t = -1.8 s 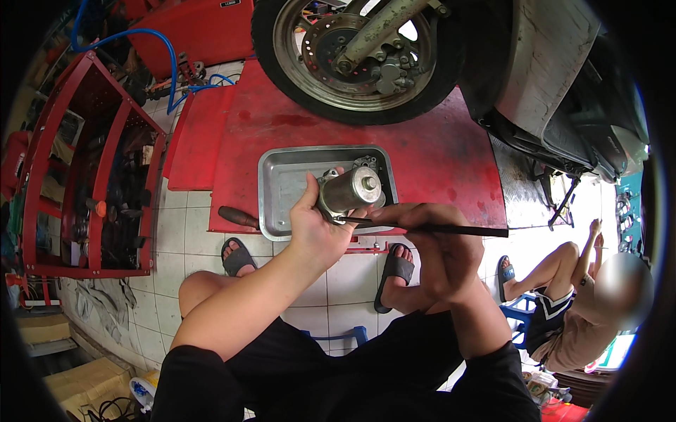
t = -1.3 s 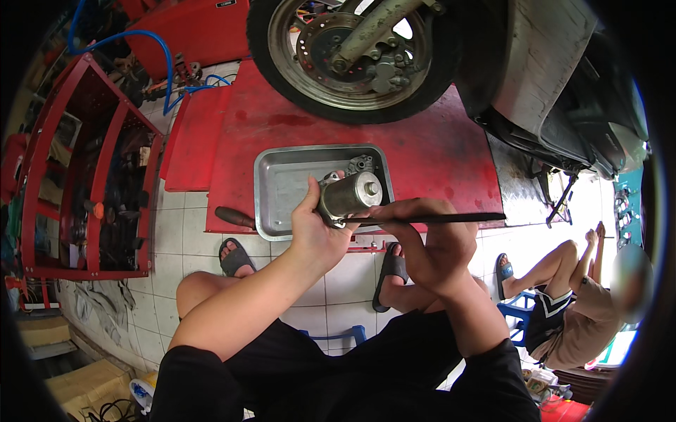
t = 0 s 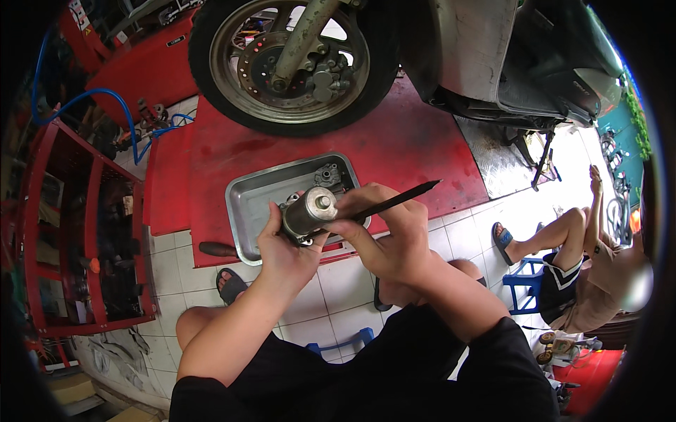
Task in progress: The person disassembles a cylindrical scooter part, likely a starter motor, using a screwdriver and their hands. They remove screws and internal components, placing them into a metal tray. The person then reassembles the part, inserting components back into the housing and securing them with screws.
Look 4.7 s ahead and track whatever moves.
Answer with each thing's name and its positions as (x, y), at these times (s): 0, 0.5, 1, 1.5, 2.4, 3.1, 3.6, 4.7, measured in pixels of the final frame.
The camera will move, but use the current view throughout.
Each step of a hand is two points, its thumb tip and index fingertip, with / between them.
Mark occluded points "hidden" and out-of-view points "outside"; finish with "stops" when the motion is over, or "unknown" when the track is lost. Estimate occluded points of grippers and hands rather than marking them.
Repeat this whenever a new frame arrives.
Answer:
cylindrical metal starter motor: (308, 213) (305, 217) (311, 216) (309, 217) (309, 217) (308, 216) (285, 205) (289, 201)
long black screwdriver: (386, 205) (377, 208) (377, 207) (378, 209) (372, 209) (376, 210) (371, 163) (340, 160)
left hand: (269, 202)/(302, 191) (270, 203)/(302, 192) (272, 203)/(303, 192) (273, 203)/(305, 193) (273, 204)/(305, 195) (271, 202)/(302, 193) (261, 195)/(286, 183) (263, 193)/(286, 183)
right hand: (338, 223)/(342, 194) (341, 232)/(336, 193) (349, 225)/(341, 204) (336, 232)/(336, 204) (341, 230)/(333, 205) (339, 232)/(333, 225) (347, 192)/(348, 175) (340, 179)/(350, 189)

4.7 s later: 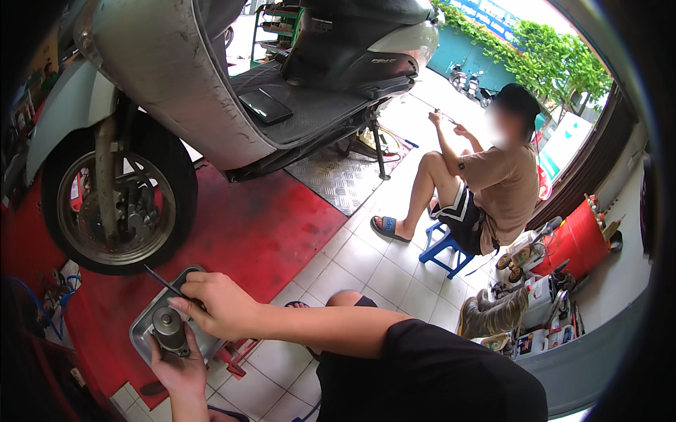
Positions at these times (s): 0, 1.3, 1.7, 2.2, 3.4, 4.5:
cylindrical metal starter motor: (169, 329) (186, 298) (184, 307) (174, 305) (173, 342) (176, 341)
long black screwdriver: (169, 287) (220, 297) (219, 305) (202, 269) (166, 339) (166, 337)
left hand: (148, 332)/(158, 316) (145, 325)/(143, 308) (156, 326)/(153, 320) (141, 320)/(143, 304) (153, 333)/(173, 319) (156, 335)/(173, 324)
right hand: (175, 303)/(191, 304) (191, 278)/(198, 295) (189, 286)/(196, 302) (182, 282)/(190, 298) (180, 354)/(191, 330) (178, 353)/(192, 333)

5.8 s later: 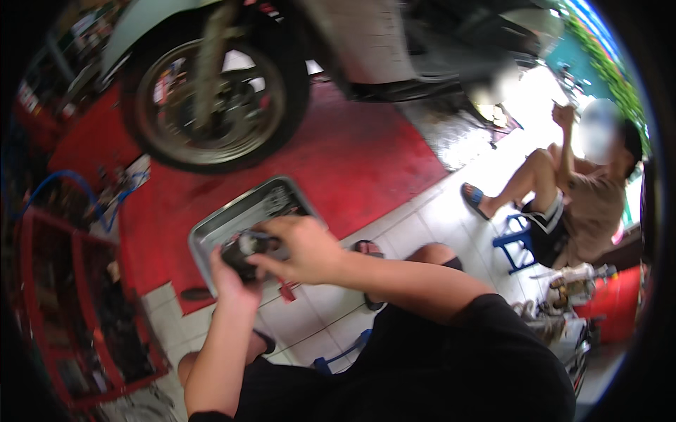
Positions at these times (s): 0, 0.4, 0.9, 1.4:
right hand: (255, 263)/(257, 231) (251, 266)/(251, 242) stops

